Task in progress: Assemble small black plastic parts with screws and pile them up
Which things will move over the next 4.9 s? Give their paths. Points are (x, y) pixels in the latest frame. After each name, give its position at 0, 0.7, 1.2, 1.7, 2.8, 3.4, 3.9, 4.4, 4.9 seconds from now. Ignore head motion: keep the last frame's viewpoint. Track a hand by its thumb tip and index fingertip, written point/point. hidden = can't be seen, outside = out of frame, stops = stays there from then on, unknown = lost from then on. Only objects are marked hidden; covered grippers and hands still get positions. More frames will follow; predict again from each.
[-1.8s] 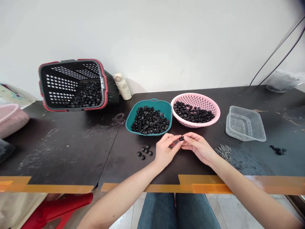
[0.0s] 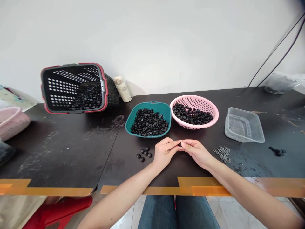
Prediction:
black plastic wheel assembly: (180, 144) (180, 143) (180, 145) hidden (140, 150) stops
small black plastic disc: hidden hidden hidden hidden hidden hidden (153, 127) (156, 127) (187, 150)
left hand: (180, 147)/(182, 141) (182, 147)/(181, 140) (182, 149)/(181, 142) (168, 155)/(170, 151) (152, 133)/(152, 130) (153, 132)/(151, 131) (155, 132)/(153, 129) (161, 129)/(159, 127) (190, 155)/(190, 152)
right hand: (182, 144)/(177, 144) (184, 141)/(179, 144) (183, 145)/(181, 149) (181, 145)/(176, 146) (231, 148)/(222, 147) (216, 152)/(216, 153) (217, 152)/(218, 153) (216, 151)/(213, 149) (223, 147)/(219, 149)

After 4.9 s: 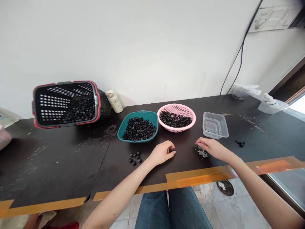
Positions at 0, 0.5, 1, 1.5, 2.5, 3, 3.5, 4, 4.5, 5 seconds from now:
small black plastic disc: (173, 150) (166, 146) (166, 143) (167, 140) stops
small metal screw: hidden (166, 143) (169, 137) (168, 140) (168, 141) (170, 141) (168, 140) (166, 140) (168, 140) hidden
left hand: (175, 154)/(174, 151) (168, 148)/(168, 146) (167, 141)/(168, 146) (168, 141)/(169, 139) (169, 143)/(167, 141) (168, 143)/(168, 142) (166, 142)/(168, 139) (164, 141)/(167, 141) (168, 142)/(167, 140) (169, 144)/(167, 140)
right hand: (200, 144)/(198, 146) (169, 142)/(168, 144) (171, 138)/(171, 137) (169, 140)/(171, 139) (170, 141)/(173, 141) (175, 133)/(176, 131) (171, 124)/(171, 124) (169, 142)/(166, 140) (171, 135)/(170, 135) (169, 136)/(170, 138)

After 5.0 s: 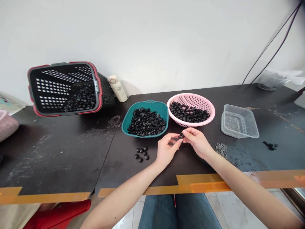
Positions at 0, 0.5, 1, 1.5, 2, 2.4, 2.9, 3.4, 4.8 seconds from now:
round black plastic cap: (183, 135) (179, 135) (180, 137) (180, 137) (180, 137) (180, 137) (180, 138) (179, 140) (178, 138)
right hand: (183, 133)/(184, 134) (182, 138)/(180, 132) (183, 139)/(179, 132) (183, 140)/(179, 132) (183, 142)/(179, 133) (182, 141)/(179, 133) (183, 142)/(178, 134) stops

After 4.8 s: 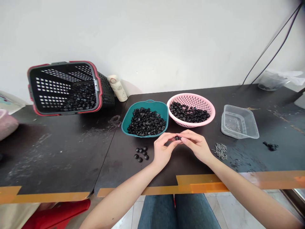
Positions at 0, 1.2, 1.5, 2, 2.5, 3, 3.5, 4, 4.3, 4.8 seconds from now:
small black plastic disc: (177, 138) (179, 141) (180, 142) (180, 143) (180, 144) (179, 143) (174, 146) hidden hidden hidden
round black plastic cap: (178, 138) (180, 141) (180, 141) (181, 143) (181, 144) (180, 143) (175, 146) hidden hidden hidden
left hand: (180, 141)/(179, 135) (182, 145)/(181, 138) (181, 145)/(181, 138) (181, 145)/(182, 139) (181, 147)/(182, 140) (181, 146)/(181, 140) (174, 149)/(175, 145) (143, 158)/(143, 152) (143, 124)/(145, 119) (150, 120)/(148, 118)
right hand: (182, 140)/(178, 137) (184, 142)/(185, 139) (184, 141)/(185, 141) (184, 142)/(187, 140) (183, 144)/(188, 141) (182, 143)/(191, 142) (180, 142)/(181, 141) (180, 143)/(180, 143) (203, 142)/(202, 143) (226, 152)/(224, 151)

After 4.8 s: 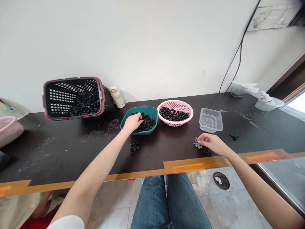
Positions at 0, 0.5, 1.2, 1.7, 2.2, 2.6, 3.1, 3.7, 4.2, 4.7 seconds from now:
small black plastic disc: hidden (169, 139) (161, 134) (162, 133) (162, 133) (163, 133) (162, 134) (164, 134) (165, 136) (165, 136)
small metal screw: hidden hidden (161, 132) (162, 132) (163, 132) (164, 132) (162, 133) (165, 133) (166, 136) (166, 136)
round black plastic cap: hidden hidden hidden hidden hidden (169, 115) (165, 136) (181, 138) (178, 135) (174, 136)
left hand: (143, 121)/(142, 120) (169, 138)/(170, 139) (159, 132)/(162, 135) (161, 132)/(162, 136) (160, 130)/(165, 133) (161, 132)/(164, 134) (161, 133)/(164, 134) (162, 131)/(165, 135) (166, 137)/(165, 136) (167, 137)/(167, 136)
right hand: (199, 142)/(199, 142) (189, 137)/(190, 139) (164, 132)/(162, 133) (163, 133)/(161, 133) (172, 116)/(169, 115) (169, 117)/(168, 116) (163, 133)/(162, 133) (184, 142)/(181, 137) (178, 136)/(178, 136) (174, 139)/(174, 135)

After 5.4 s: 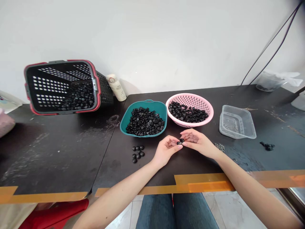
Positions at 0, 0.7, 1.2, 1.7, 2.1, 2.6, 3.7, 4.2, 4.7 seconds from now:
small black plastic disc: (179, 143) (179, 144) (179, 145) (179, 145) (178, 145) (178, 149) (178, 146) stops
round black plastic cap: (182, 141) (181, 143) (180, 143) (180, 144) (179, 145) (179, 149) (179, 146) stops
left hand: (182, 147)/(179, 143) (182, 149)/(180, 145) (182, 150)/(178, 146) (181, 150)/(178, 147) (183, 152)/(176, 150) (187, 156)/(177, 149) (180, 148)/(179, 143) stops
right hand: (185, 144)/(180, 136) (185, 146)/(182, 141) (185, 148)/(184, 143) (185, 148)/(184, 144) (183, 147)/(183, 145) (180, 151)/(181, 146) (181, 145)/(180, 142) (181, 145)/(174, 145) (180, 144)/(173, 145)

